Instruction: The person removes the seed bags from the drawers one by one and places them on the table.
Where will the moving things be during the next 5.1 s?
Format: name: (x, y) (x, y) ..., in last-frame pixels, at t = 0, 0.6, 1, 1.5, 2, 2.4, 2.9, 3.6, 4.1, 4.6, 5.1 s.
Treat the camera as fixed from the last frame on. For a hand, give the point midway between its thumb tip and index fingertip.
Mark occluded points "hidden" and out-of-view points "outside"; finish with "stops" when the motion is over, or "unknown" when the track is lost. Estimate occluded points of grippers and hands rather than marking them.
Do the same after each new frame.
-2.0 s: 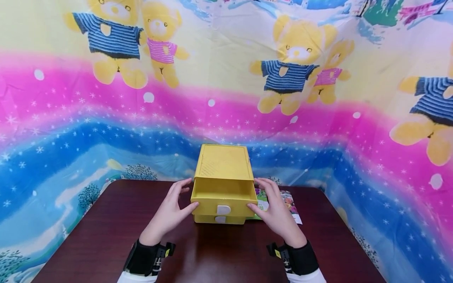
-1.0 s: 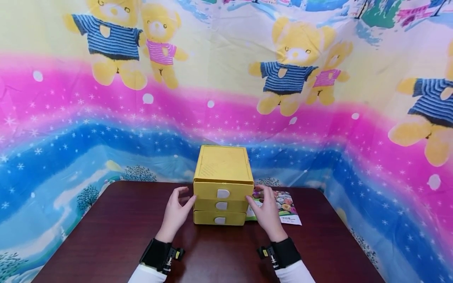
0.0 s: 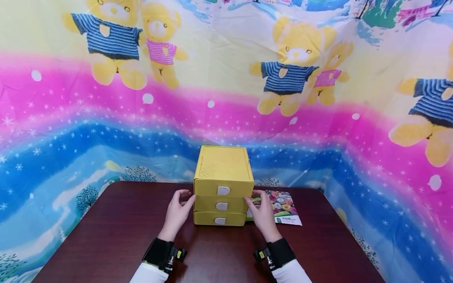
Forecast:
yellow drawer with white handle: (222, 204) (222, 204) (222, 204) (221, 206) (221, 206) (221, 211) (221, 217) (222, 223) (222, 225) (223, 229) (222, 229)
right hand: (249, 195) (247, 194) (223, 212) (222, 213) (221, 214) (222, 218) (222, 230) (222, 244) (221, 252) (222, 260) (221, 258)

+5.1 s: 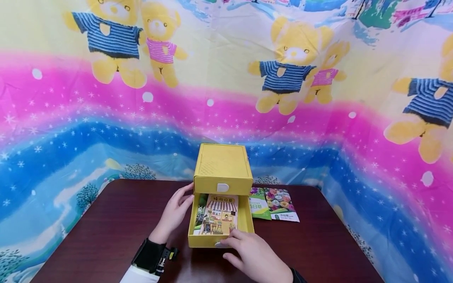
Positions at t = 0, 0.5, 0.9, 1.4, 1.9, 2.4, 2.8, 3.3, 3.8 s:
right hand: (221, 253) (230, 223) (232, 228) (228, 232) (226, 229) (226, 229) (224, 231) (220, 232) (227, 223)

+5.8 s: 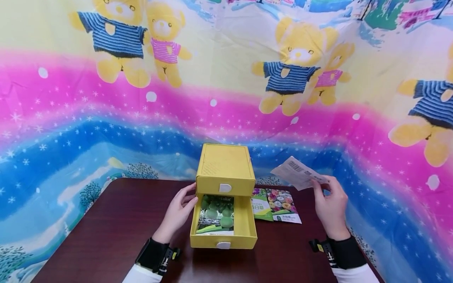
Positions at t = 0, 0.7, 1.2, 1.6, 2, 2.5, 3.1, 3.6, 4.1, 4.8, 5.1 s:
seed bag with striped awning picture: (297, 173) (308, 185) (310, 195) (312, 199) (309, 203) (308, 208) (306, 207) (306, 207) (311, 210) stops
right hand: (315, 180) (321, 189) (323, 198) (325, 205) (325, 216) (324, 223) (321, 223) (319, 222) (315, 217) (287, 194) (273, 194)

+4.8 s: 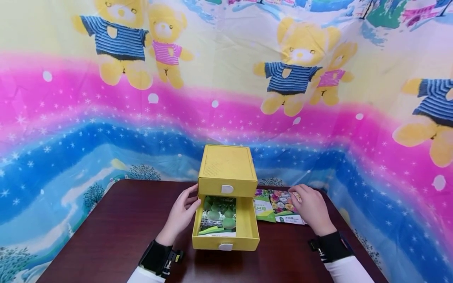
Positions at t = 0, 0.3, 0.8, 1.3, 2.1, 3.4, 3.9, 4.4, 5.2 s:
green gourd seed bag: (218, 217) (218, 217) (218, 217) (218, 217) (218, 217) (214, 216) (215, 209) (230, 209) (269, 193)
right hand: (289, 195) (276, 195) (244, 215) (235, 233) (228, 233) (228, 227) (231, 216) (243, 203) (282, 190)

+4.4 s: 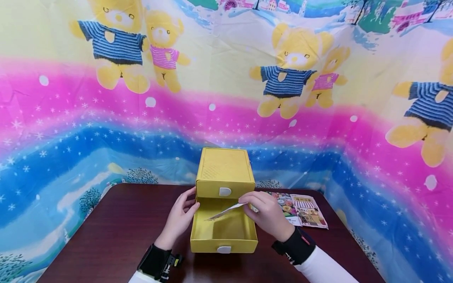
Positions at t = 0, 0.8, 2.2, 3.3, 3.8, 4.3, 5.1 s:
green gourd seed bag: (228, 211) (266, 194) (275, 212) (272, 224) (272, 224) (270, 230) (269, 241)
right hand: (241, 204) (280, 191) (295, 208) (289, 225) (288, 229) (286, 239) (285, 258)

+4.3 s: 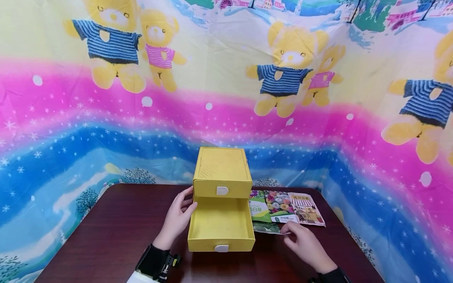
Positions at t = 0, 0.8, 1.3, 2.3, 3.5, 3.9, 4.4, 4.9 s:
green gourd seed bag: (268, 228) (266, 239) (265, 244) (265, 249) stops
right hand: (283, 237) (282, 256) (282, 262) (280, 272) (275, 254) (270, 237) (254, 226) (247, 227)

